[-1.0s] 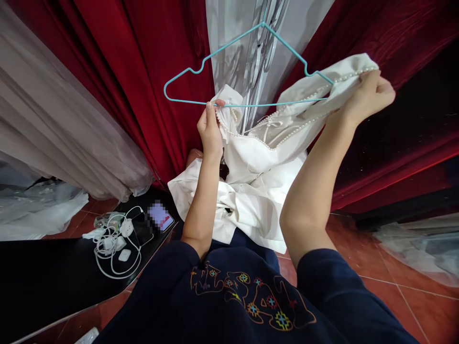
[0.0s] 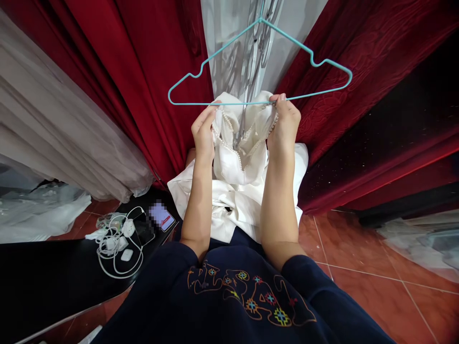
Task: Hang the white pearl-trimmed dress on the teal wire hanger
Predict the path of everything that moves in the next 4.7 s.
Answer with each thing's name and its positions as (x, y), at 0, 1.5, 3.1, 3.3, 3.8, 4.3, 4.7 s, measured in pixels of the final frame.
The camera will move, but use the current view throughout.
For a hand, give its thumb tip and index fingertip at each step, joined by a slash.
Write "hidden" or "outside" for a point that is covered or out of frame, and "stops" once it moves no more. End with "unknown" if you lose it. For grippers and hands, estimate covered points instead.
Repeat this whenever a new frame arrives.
teal wire hanger: (260, 73) (261, 75) (249, 74) (249, 75) (250, 75) (256, 76) (257, 75)
left hand: (211, 111)/(217, 107) (220, 117)/(225, 115) (213, 101)/(214, 102) (213, 101)/(215, 102) (215, 101)/(217, 102) (221, 111)/(227, 110) (209, 101)/(196, 87)
right hand: (285, 89)/(272, 100) (285, 91)/(266, 106) (323, 77)/(321, 66) (273, 130)/(270, 126) (246, 111)/(244, 116) (283, 99)/(264, 106) (291, 97)/(262, 107)

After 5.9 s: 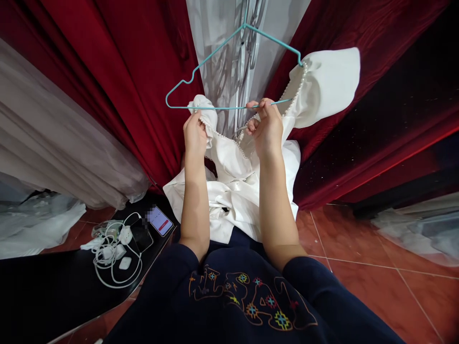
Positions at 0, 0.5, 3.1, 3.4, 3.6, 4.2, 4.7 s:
teal wire hanger: (244, 77) (239, 71) (251, 75) (253, 75) (255, 75) (254, 74) (239, 75)
left hand: (198, 111)/(202, 112) (194, 98)/(202, 98) (177, 49)/(173, 40) unknown
right hand: (270, 93)/(253, 107) (295, 101)/(296, 100) (268, 90)/(247, 108) (271, 92)/(246, 107) (269, 93)/(247, 108) (265, 90)/(245, 106) (327, 116)/(336, 83)

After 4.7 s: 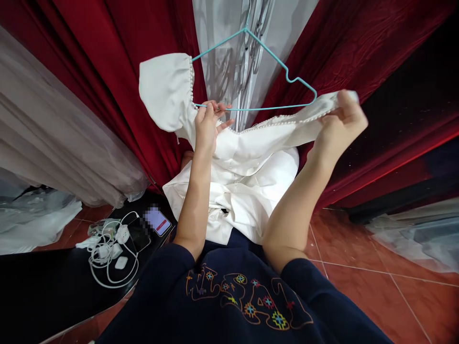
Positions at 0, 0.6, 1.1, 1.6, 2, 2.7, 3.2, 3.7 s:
left hand: (209, 102)/(215, 107) (208, 104)/(214, 108) (205, 104)/(213, 108) (205, 104)/(212, 109) (207, 104)/(215, 108) (209, 103)/(216, 107) (207, 109)/(213, 109) (185, 91)/(188, 76)
right hand: (325, 122)/(335, 91) (300, 87)/(300, 66) (341, 74)/(345, 58) (293, 66)/(300, 47) (260, 111)/(259, 110) (256, 97)/(244, 113) (261, 113)/(260, 109) (258, 110)/(257, 110)

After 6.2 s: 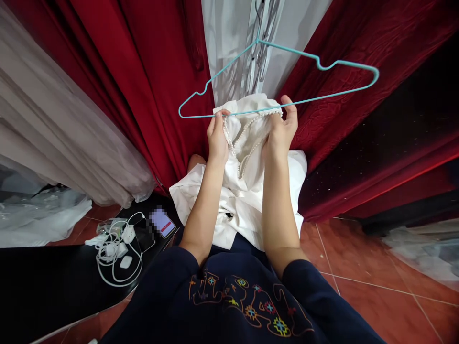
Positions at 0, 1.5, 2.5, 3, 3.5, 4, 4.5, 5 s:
teal wire hanger: (264, 83) (267, 87) (263, 87) (255, 85) (251, 86) (251, 87) (252, 87) (255, 89)
left hand: (215, 114)/(227, 116) (179, 81)/(187, 78) (227, 118)/(231, 123) (212, 110)/(214, 110) (205, 106)/(208, 109) (206, 108)/(208, 110) (208, 109)/(211, 110) (214, 118)/(215, 115)
right hand: (270, 105)/(272, 102) (274, 113)/(270, 114) (269, 116)/(269, 116) (282, 130)/(283, 134) unknown

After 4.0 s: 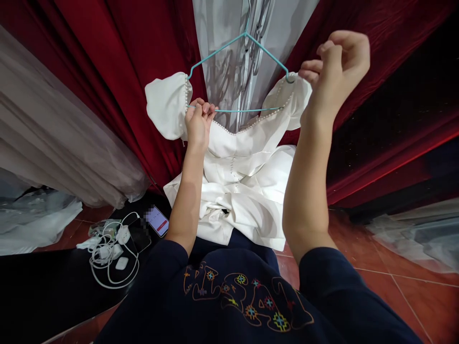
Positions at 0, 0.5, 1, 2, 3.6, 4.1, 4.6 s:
teal wire hanger: (244, 81) (244, 82) (248, 83) (245, 83) (250, 79) (257, 80) (260, 80)
left hand: (198, 103)/(200, 105) (200, 104)/(204, 106) (207, 114)/(208, 110) (196, 110)/(197, 111) (204, 108)/(209, 112) (165, 99)/(164, 96) unknown
right hand: (320, 54)/(323, 49) (259, 104)/(254, 108) (272, 103)/(262, 113) (266, 102)/(257, 112) (251, 108)/(246, 112) (252, 108)/(252, 115) (254, 106)/(255, 116)

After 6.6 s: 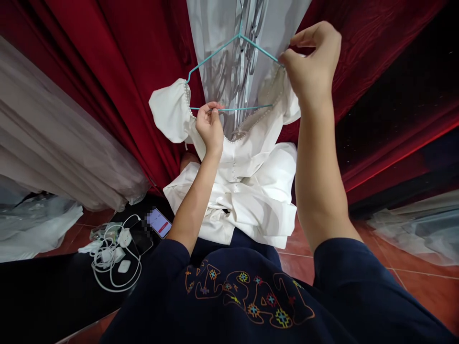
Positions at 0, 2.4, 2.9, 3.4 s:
right hand: (292, 58)/(295, 47) (237, 111)/(234, 108) stops

